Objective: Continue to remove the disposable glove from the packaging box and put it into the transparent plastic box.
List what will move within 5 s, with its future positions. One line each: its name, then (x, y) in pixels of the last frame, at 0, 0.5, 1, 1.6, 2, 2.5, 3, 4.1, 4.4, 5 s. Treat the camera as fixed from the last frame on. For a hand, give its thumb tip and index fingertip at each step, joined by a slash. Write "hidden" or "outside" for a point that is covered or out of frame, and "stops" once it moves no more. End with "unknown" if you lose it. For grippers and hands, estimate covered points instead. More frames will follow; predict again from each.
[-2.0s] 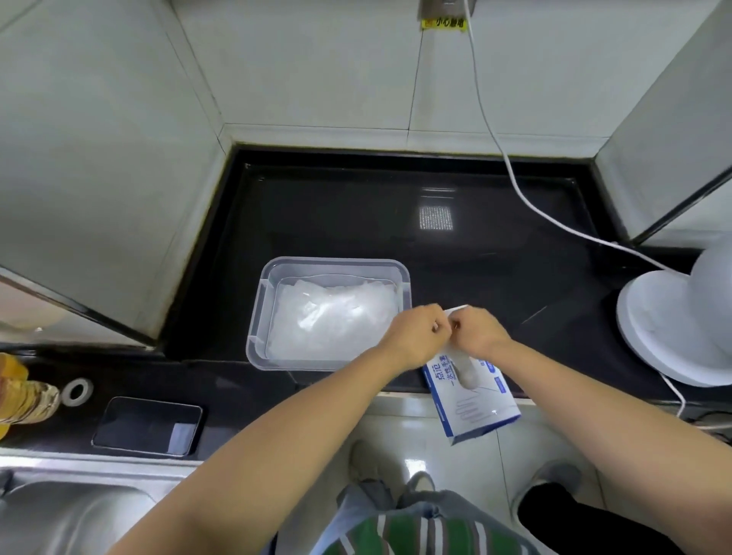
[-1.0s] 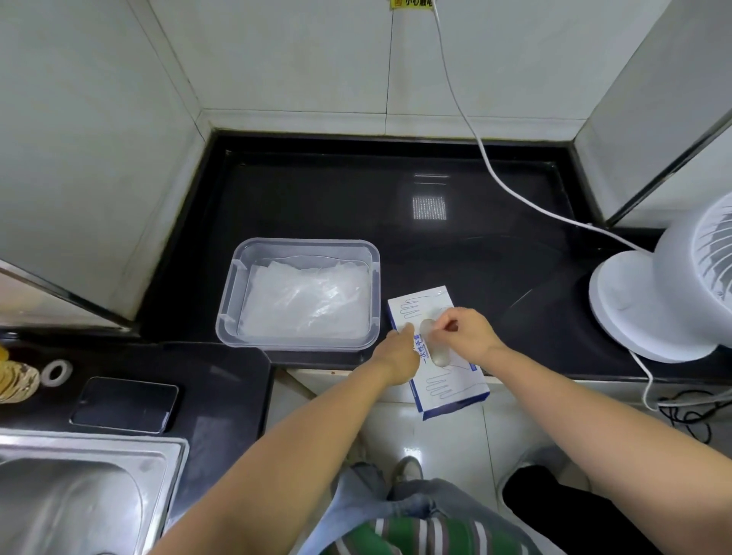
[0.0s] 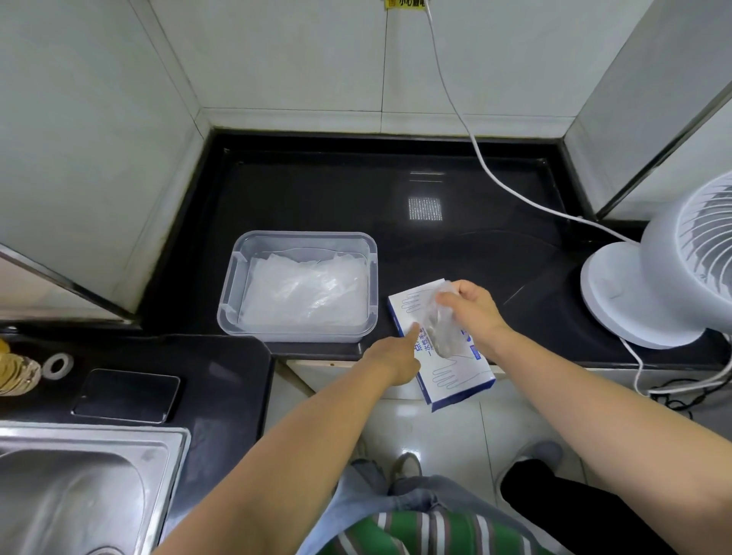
white and blue glove packaging box: (441, 346) (445, 348) (445, 348) (445, 348) (445, 348) (445, 348) (445, 348) (439, 347) (423, 350) (422, 349)
clear disposable glove: (441, 323) (429, 306) (401, 304) (347, 290) (333, 288) (323, 288) (312, 295) hidden hidden hidden
left hand: (412, 356)/(418, 318) (391, 272)/(405, 289) (358, 261)/(368, 260) (306, 229)/(311, 250) (299, 251)/(301, 255) (277, 275)/(267, 256) (304, 297)/(296, 273) (418, 320)/(413, 316) (412, 331)/(409, 316) (404, 338)/(405, 306)
right hand: (437, 296)/(438, 301) (423, 289)/(426, 287) (389, 261)/(371, 298) (348, 263)/(356, 251) (335, 266)/(343, 248) (316, 293)/(305, 279) (317, 312)/(313, 282) (436, 329)/(429, 306) (418, 324)/(418, 332) (422, 346)/(421, 346)

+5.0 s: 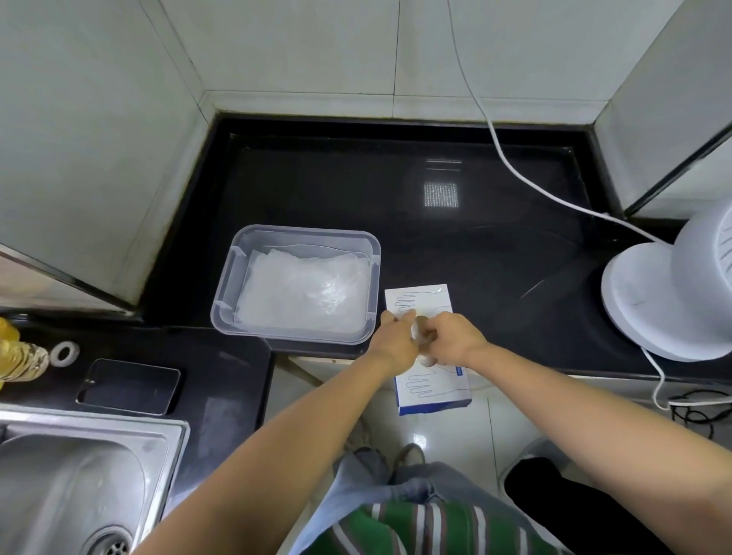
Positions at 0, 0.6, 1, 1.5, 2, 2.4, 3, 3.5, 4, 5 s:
clear disposable glove: (422, 333) (438, 313) (435, 290) (388, 292) (342, 281) (323, 286) (313, 286) (316, 290) (317, 297) hidden
left hand: (406, 340)/(410, 306) (410, 337)/(414, 310) (412, 253)/(435, 285) (377, 266)/(393, 264) (308, 230)/(311, 240) (280, 242)/(285, 248) (266, 255)/(275, 267) (277, 267)/(280, 241) (294, 318)/(302, 271) (374, 264)/(377, 270)
right hand: (425, 350)/(424, 349) (452, 283)/(448, 284) (436, 279)/(442, 282) (393, 255)/(371, 283) (335, 246)/(342, 238) (321, 257)/(321, 256) (336, 239)/(341, 201) (312, 318)/(302, 276) (324, 322)/(321, 268) (398, 263)/(396, 273)

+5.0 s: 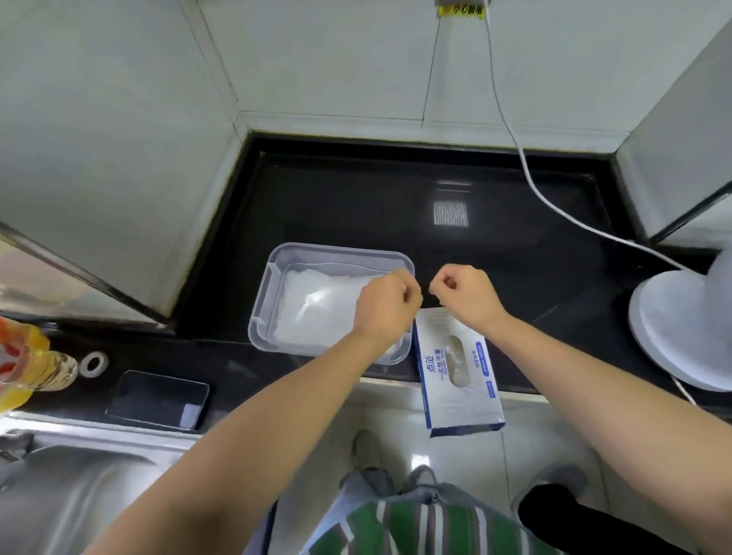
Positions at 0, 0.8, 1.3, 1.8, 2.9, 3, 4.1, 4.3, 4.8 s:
clear disposable glove: hidden (453, 355) (457, 351) (467, 347) (433, 303) (428, 306) (343, 295) (344, 300) (343, 311)
left hand: (412, 285)/(414, 291) (433, 368)/(433, 335) (435, 368)/(436, 332) (438, 367)/(436, 339) (422, 280)/(424, 282) (415, 282)/(413, 276) (307, 268)/(306, 278) (304, 281)/(304, 282) (321, 313)/(331, 284)
right hand: (433, 284)/(431, 295) (458, 354)/(460, 363) (450, 351)/(465, 350) (463, 324)/(472, 335) (424, 302)/(411, 290) (426, 273)/(396, 291) (378, 243)/(370, 223) (351, 303)/(342, 284) (353, 310)/(344, 304)

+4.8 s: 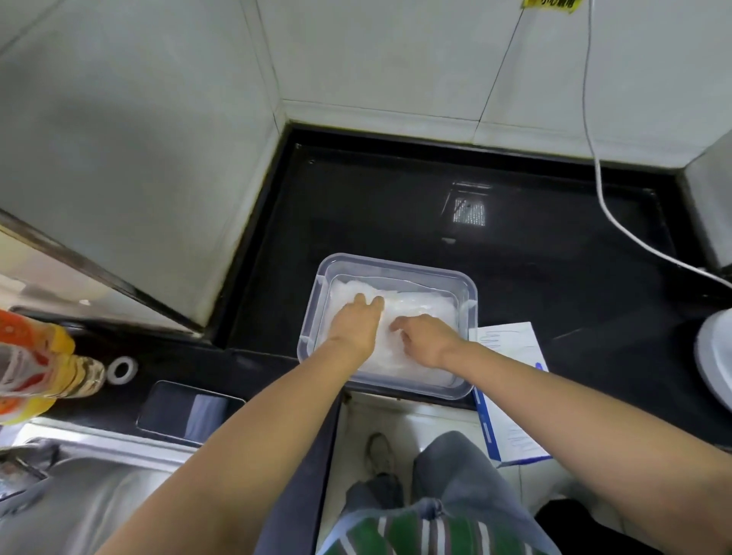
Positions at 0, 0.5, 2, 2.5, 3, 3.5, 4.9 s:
clear disposable glove: hidden hidden (522, 387) (530, 387) (570, 343) (528, 317) (419, 344)
left hand: (368, 329)/(378, 298) (362, 357)/(373, 301) (497, 402)/(501, 373) (499, 405)/(499, 369) (513, 380)/(510, 372) (500, 283)/(490, 281) (369, 288)/(382, 287)
right hand: (404, 330)/(390, 320) (409, 361)/(397, 301) (511, 380)/(525, 381) (523, 376)/(529, 373) (565, 334)/(566, 326) (540, 319)/(526, 326) (423, 288)/(432, 314)

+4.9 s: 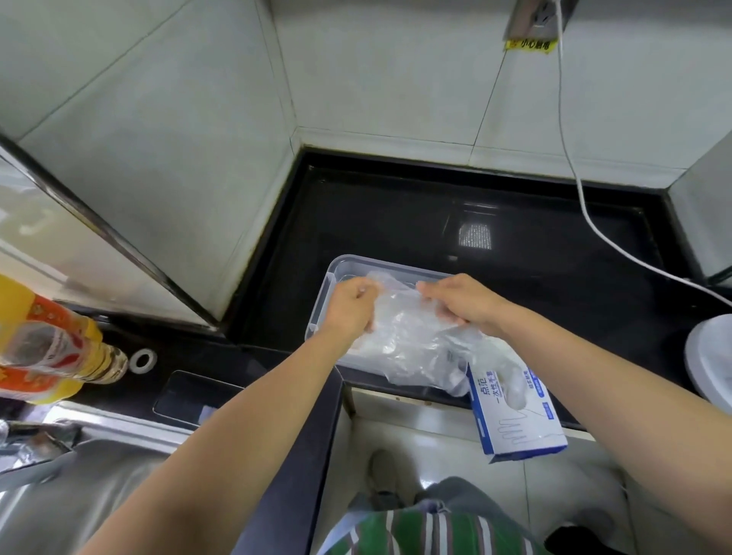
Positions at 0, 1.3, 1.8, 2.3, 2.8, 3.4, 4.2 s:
clear disposable glove: (412, 334) (393, 328) (389, 331) (393, 331) hidden hidden hidden
clear disposable glove: hidden hidden hidden hidden hidden (510, 381) (555, 325)
left hand: (369, 285)/(381, 285) (382, 332)/(385, 307) (358, 354)/(375, 298) (381, 323)/(375, 299) (520, 354)/(510, 342) (491, 403)/(483, 359) (533, 302)/(506, 297)
right hand: (417, 284)/(425, 309) (393, 341)/(388, 312) (417, 367)/(402, 307) (401, 312)/(397, 298) (510, 354)/(519, 359) (510, 376)/(518, 380) (553, 318)/(527, 308)

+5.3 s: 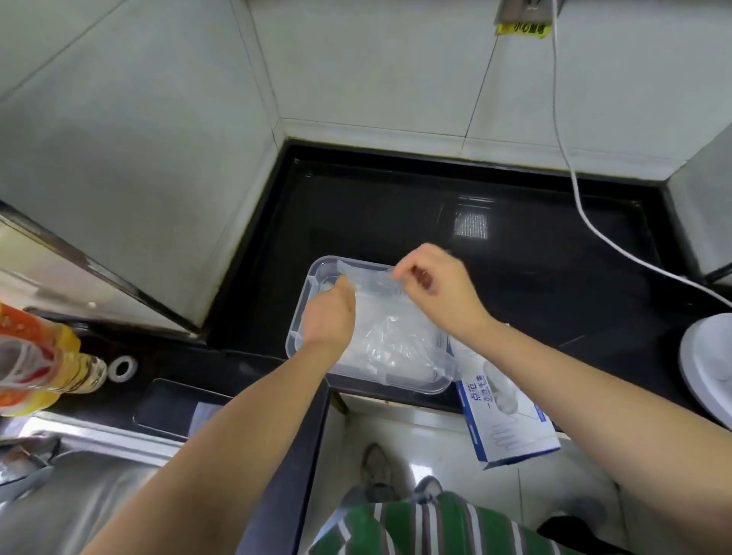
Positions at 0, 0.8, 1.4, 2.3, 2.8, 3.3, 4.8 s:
white and blue glove packaging box: (504, 397) (504, 397) (504, 397) (500, 397) (499, 400) (502, 404) (510, 416)
clear disposable glove: (389, 327) (374, 332) (377, 332) hidden hidden hidden hidden
clear disposable glove: hidden hidden hidden (500, 385) (498, 389) (509, 388) (438, 343)
left hand: (349, 285)/(346, 291) (363, 351)/(358, 304) (354, 356)/(359, 300) (488, 398)/(477, 373) (478, 408)/(474, 367) (480, 411)/(481, 368) (394, 290)/(394, 299)
right hand: (407, 276)/(395, 272) (389, 352)/(386, 312) (400, 359)/(393, 306) (505, 384)/(523, 398) (503, 386)/(505, 382) (512, 369)/(511, 378) (436, 321)/(439, 313)

